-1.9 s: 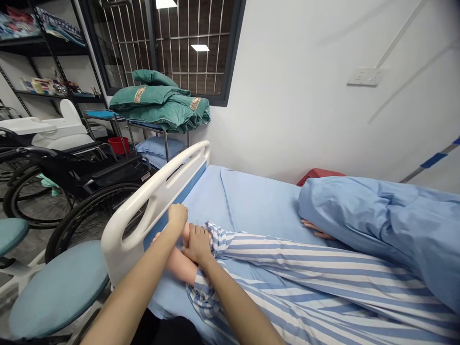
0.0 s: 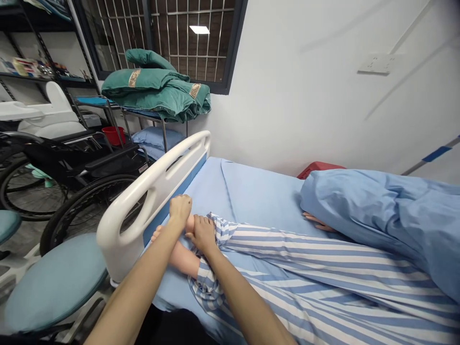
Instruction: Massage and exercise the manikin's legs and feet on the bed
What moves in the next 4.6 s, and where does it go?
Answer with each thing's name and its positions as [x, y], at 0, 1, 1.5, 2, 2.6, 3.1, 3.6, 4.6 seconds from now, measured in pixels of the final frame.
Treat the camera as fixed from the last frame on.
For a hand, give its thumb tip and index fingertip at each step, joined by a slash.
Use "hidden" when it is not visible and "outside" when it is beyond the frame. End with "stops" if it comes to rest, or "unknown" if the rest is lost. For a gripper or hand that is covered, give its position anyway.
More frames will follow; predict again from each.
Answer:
manikin's left foot: [180, 256] [180, 256] [180, 256] [180, 256] [180, 256] [180, 256] [170, 259] [170, 253]
right hand: [185, 231]/[194, 221] [185, 231]/[194, 221] [185, 231]/[193, 220] [185, 234]/[194, 222] [185, 230]/[194, 220] [184, 235]/[194, 221] [190, 231]/[194, 220] [177, 271]/[182, 252]

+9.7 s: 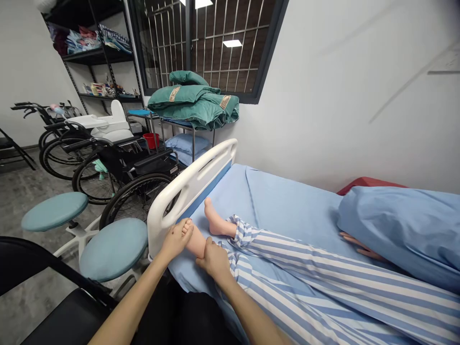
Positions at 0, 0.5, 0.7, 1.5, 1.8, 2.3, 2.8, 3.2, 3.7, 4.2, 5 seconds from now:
left hand: [191, 226]/[192, 223] [198, 219]/[193, 219] [197, 217]/[192, 219] [191, 230]/[192, 221] [195, 224]/[192, 221] [197, 217]/[193, 221] [195, 223]/[193, 220] [193, 226]/[193, 222] [198, 217]/[195, 220] [195, 218]/[193, 222] [201, 223]/[197, 227]

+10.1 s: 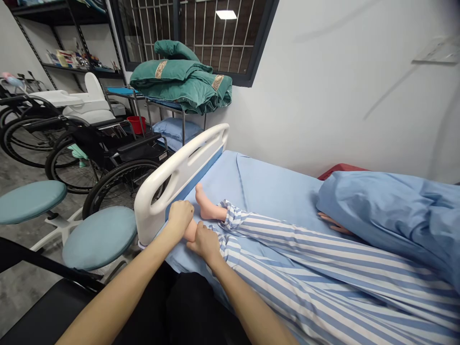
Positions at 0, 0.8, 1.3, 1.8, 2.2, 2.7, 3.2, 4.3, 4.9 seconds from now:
manikin's right foot: [206, 205] [206, 205] [206, 205] [206, 205] [206, 205] [206, 205] [206, 205] [201, 195] [202, 194]
left hand: [187, 208]/[189, 213] [186, 209]/[186, 206] [184, 208]/[183, 207] [187, 209]/[188, 212] [189, 208]/[188, 211] [186, 210]/[187, 207] [185, 200]/[184, 210] [207, 201]/[199, 204] [209, 198]/[204, 199]
right hand: [192, 242]/[198, 231] [191, 244]/[198, 230] [192, 244]/[198, 230] [192, 242]/[199, 231] [193, 243]/[198, 231] [192, 242]/[198, 230] [203, 206]/[205, 202] [204, 211]/[210, 204] [203, 207]/[211, 203]

